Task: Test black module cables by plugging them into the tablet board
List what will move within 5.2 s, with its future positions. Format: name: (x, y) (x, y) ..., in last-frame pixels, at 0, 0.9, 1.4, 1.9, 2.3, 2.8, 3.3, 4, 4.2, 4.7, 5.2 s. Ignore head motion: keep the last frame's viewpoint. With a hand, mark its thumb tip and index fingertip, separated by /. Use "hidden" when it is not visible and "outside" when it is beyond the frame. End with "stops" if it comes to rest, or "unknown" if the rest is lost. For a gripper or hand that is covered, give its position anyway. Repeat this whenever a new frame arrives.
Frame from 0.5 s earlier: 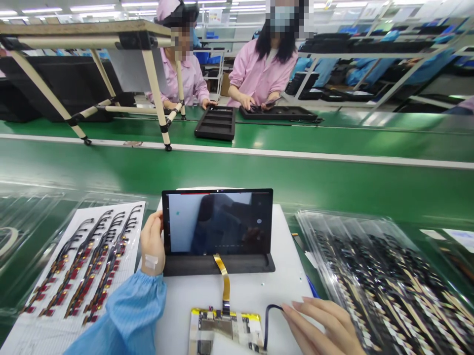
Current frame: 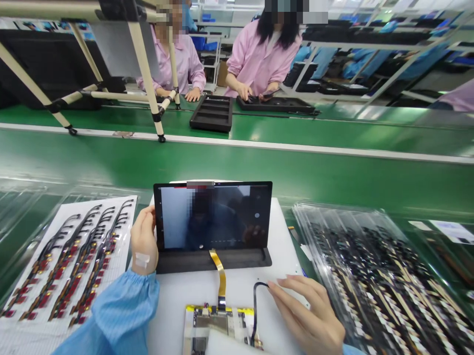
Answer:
black module flex cable: (256, 304) (254, 299) (262, 313) (261, 313) (260, 313) (259, 313) (250, 308) (250, 318) stops
left hand: (151, 211)/(158, 206) (154, 212)/(162, 206) (155, 212)/(161, 206) (152, 213)/(159, 206) (154, 211)/(159, 206) (153, 212)/(159, 206) (152, 214)/(140, 199) (155, 217)/(144, 199) (155, 215)/(146, 198) stops
right hand: (279, 285)/(270, 285) (279, 283)/(270, 283) (284, 299)/(276, 299) unknown

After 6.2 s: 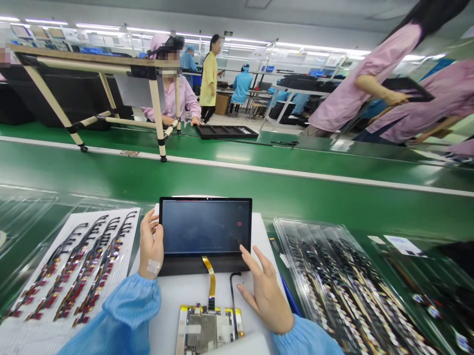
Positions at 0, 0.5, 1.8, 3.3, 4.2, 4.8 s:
left hand: (159, 224)/(153, 211) (156, 223)/(153, 211) (156, 224)/(157, 212) (159, 224)/(157, 213) (179, 226)/(158, 209) (159, 223)/(154, 209)
right hand: (240, 279)/(243, 251) (241, 279)/(240, 252) (250, 277)/(242, 276) (263, 303)/(246, 294) stops

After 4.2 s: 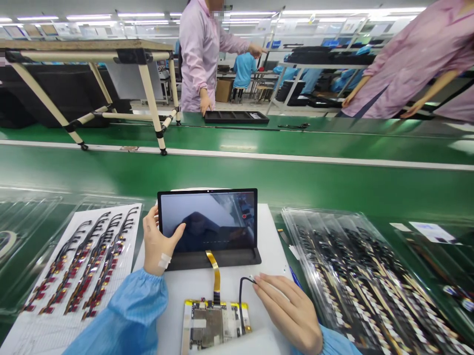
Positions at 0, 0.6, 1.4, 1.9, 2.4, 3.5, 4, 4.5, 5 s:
left hand: (179, 221)/(158, 205) (159, 219)/(153, 205) stops
right hand: (270, 295)/(254, 287) (270, 297)/(255, 287) (268, 293)/(255, 286) (269, 293)/(256, 286) (263, 281)/(254, 282) (255, 271)/(248, 271) (257, 273)/(251, 272) (251, 269)/(249, 274) (259, 287)/(251, 283)

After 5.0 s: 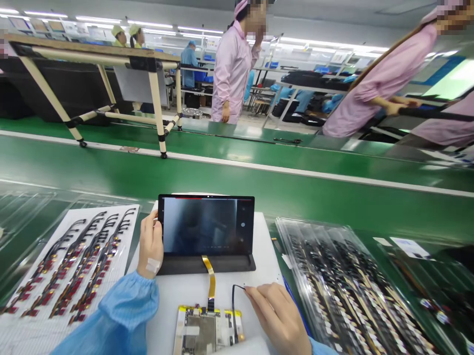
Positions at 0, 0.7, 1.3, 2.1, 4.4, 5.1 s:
right hand: (253, 293)/(246, 288) (260, 293)/(249, 286) (258, 290)/(250, 285) (259, 293)/(249, 285) (261, 295)/(255, 297) (261, 293)/(254, 294)

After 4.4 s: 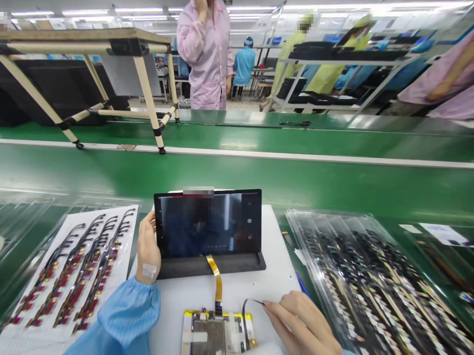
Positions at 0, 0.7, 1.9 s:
black module flex cable: (244, 315) (243, 313) (242, 303)
right hand: (273, 301)/(266, 304) (272, 298)/(264, 301) (259, 283)/(254, 284)

